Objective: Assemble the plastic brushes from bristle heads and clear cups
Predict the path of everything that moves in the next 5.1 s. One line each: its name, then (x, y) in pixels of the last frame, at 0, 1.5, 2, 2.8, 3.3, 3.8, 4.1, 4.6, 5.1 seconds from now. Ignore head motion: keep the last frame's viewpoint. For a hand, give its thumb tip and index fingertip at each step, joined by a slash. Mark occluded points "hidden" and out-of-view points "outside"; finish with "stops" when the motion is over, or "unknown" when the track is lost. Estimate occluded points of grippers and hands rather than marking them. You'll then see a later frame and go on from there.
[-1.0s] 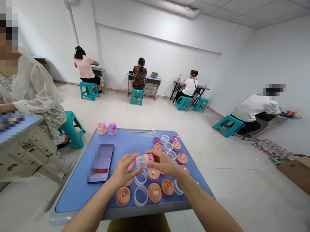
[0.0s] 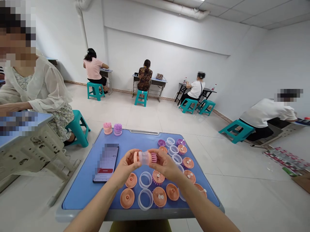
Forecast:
pink bristle head: (152, 158) (154, 163) (154, 162) (154, 161) (154, 163) (154, 164) (156, 164) (154, 162) (152, 156)
clear plastic cup: (143, 158) (147, 164) (147, 163) (147, 161) (146, 163) (146, 163) (149, 164) (147, 163) (145, 158)
peach round cap: (136, 158) (136, 165) (138, 165) (140, 161) (141, 163) (142, 163) (145, 165) (142, 162) (140, 159)
left hand: (141, 162)/(140, 152) (147, 176)/(143, 156) (147, 175)/(144, 156) (142, 163)/(144, 152) (143, 162)/(145, 162) (147, 167)/(145, 161) (149, 172)/(148, 158) (147, 170)/(146, 156) (145, 165)/(142, 153)
right hand: (149, 165)/(148, 152) (153, 170)/(152, 157) (153, 170)/(152, 157) (151, 166)/(149, 154) (151, 170)/(149, 157) (151, 170)/(150, 157) (154, 158)/(149, 158) (152, 157)/(147, 155) (150, 161)/(149, 152)

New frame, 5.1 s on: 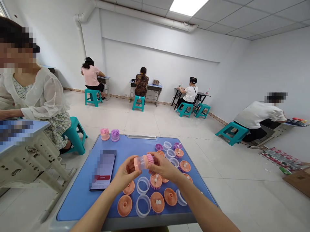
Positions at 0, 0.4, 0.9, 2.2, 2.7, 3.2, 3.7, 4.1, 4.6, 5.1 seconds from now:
pink bristle head: (149, 160) (146, 158) (133, 137) (127, 135) stops
clear plastic cup: (142, 163) (140, 162) (130, 140) (127, 139) stops
peach round cap: (137, 164) (136, 165) (128, 142) stops
pink bristle head: (157, 202) (157, 202) (157, 202) (157, 202) (157, 202) (157, 202) (158, 202) (163, 211) (166, 217) (165, 224)
clear plastic cup: (143, 206) (143, 206) (143, 206) (143, 206) (143, 206) (143, 206) (144, 204) (146, 213) (147, 221) (145, 228)
left hand: (142, 170)/(139, 158) (142, 171)/(138, 158) (134, 164)/(135, 157) (132, 161)/(134, 157) (120, 206)/(121, 198) (145, 216)/(137, 197) (146, 209)/(141, 193) (146, 217)/(143, 200) (149, 231)/(146, 204) outside/(146, 208)
right hand: (146, 165)/(145, 157) (143, 164)/(142, 155) (128, 140)/(131, 133) (190, 171)/(185, 168) (191, 221)/(187, 216) (162, 215)/(165, 192) (159, 209)/(161, 188) (162, 222)/(165, 195) outside/(166, 205) outside/(164, 211)

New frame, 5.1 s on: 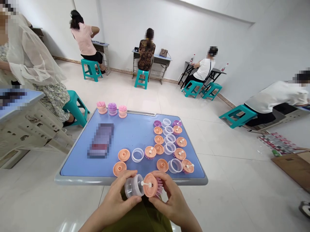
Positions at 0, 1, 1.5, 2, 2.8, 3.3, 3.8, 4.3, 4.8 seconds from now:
pink bristle head: (152, 186) (150, 186) (149, 192) (149, 189) (146, 188) (150, 188) (151, 191) (153, 189) (155, 183)
clear plastic cup: (134, 186) (129, 175) (133, 182) (138, 190) (135, 185) (139, 189) (141, 192) (142, 192) (144, 181)
left hand: (135, 194)/(136, 173) (125, 176)/(127, 162) unknown
right hand: (153, 196)/(152, 176) (151, 195)/(149, 176) (151, 201)/(144, 185) (149, 198)/(144, 181) (145, 197)/(144, 181) (149, 199)/(147, 176) (149, 192)/(145, 184) (147, 199)/(144, 180) (152, 187)/(150, 173)

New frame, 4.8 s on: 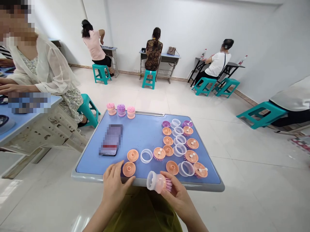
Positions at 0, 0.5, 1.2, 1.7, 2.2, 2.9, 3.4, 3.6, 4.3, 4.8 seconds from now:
pink bristle head: (165, 184) (163, 188) (162, 194) (160, 196) (158, 193) (159, 196) (157, 199) (156, 197) (158, 192) (157, 192)
clear plastic cup: (154, 181) (153, 188) (152, 195) (147, 194) (144, 191) (144, 194) (143, 196) (144, 193) (148, 195) (147, 195)
peach round cap: (129, 169) (140, 191) (143, 197) (140, 194) (137, 189) (137, 192) (138, 195) (139, 193) (143, 197) (141, 198)
left hand: (131, 173)/(124, 161) (139, 196)/(143, 180) (144, 207)/(146, 184) (142, 206)/(144, 182) (139, 201)/(141, 178) (138, 204)/(140, 180) (139, 207)/(143, 182) (141, 204)/(143, 181) (142, 205)/(147, 185) (143, 207)/(146, 186)
right hand: (161, 188)/(160, 173) (163, 198)/(158, 177) (159, 208)/(155, 185) (156, 208)/(151, 184) (155, 204)/(147, 186) (157, 207)/(148, 190) (155, 210)/(146, 192) (153, 209)/(147, 186) (155, 200)/(153, 189) (154, 191)/(150, 187)

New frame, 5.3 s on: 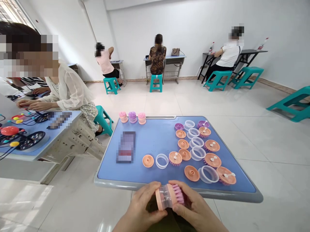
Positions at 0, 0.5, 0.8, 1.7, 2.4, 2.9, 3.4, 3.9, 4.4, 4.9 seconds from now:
pink bristle head: (176, 195) (176, 197) (177, 200) (170, 158) (162, 124) (159, 128) (163, 131) (156, 128) (156, 125) (151, 118)
clear plastic cup: (166, 197) (166, 198) (165, 199) (158, 158) (155, 126) (151, 130) (156, 132) (152, 130) (151, 129) (149, 122)
peach round cap: (159, 198) (159, 199) (157, 199) (153, 159) (150, 126) (147, 131) (151, 132) (148, 131) (149, 132) (148, 124)
left hand: (162, 209)/(161, 185) (159, 209)/(162, 188) (162, 210)/(161, 186) (158, 165)/(156, 150) (156, 131)/(153, 120) (151, 134)/(149, 123) (156, 137)/(154, 127) (152, 134)/(151, 127) (154, 133)/(150, 127) (154, 136)/(157, 141)
right hand: (172, 203)/(167, 185) (173, 198)/(167, 183) (173, 208)/(168, 188) (165, 166)/(164, 146) (155, 127)/(157, 122) (152, 133)/(154, 123) (157, 134)/(158, 126) (151, 130)/(153, 123) (152, 125)/(154, 123) (147, 121)/(150, 114)

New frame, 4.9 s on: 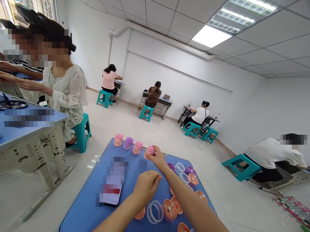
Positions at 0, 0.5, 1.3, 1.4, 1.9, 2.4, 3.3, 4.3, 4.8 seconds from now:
pink bristle head: (151, 151) (137, 151) (115, 145) (115, 145) (121, 144) stops
clear plastic cup: (148, 154) (134, 156) (114, 149) (114, 149) (120, 148) stops
peach round cap: (146, 156) (133, 158) (113, 151) (113, 152) (120, 151) stops
pink bristle head: (170, 209) (170, 209) (170, 209) (170, 209) (170, 209) (170, 209) (172, 205) (177, 206) (174, 206)
clear plastic cup: (155, 211) (155, 211) (155, 211) (155, 211) (155, 211) (155, 211) (157, 201) (161, 201) (161, 201)
left hand: (159, 175)/(160, 183) (166, 185)/(165, 192) (164, 183)/(166, 182) (164, 182)/(165, 181) (162, 177)/(162, 173) (162, 214)/(163, 191) (157, 209)/(161, 194) (165, 212)/(168, 190) (169, 216)/(166, 195)
right hand: (148, 153)/(151, 146) (134, 157)/(135, 146) (111, 152)/(113, 140) (113, 151)/(115, 139) (179, 171)/(174, 165) (189, 224)/(185, 206) (174, 213)/(173, 189) (172, 213)/(177, 192) (170, 216)/(173, 196)

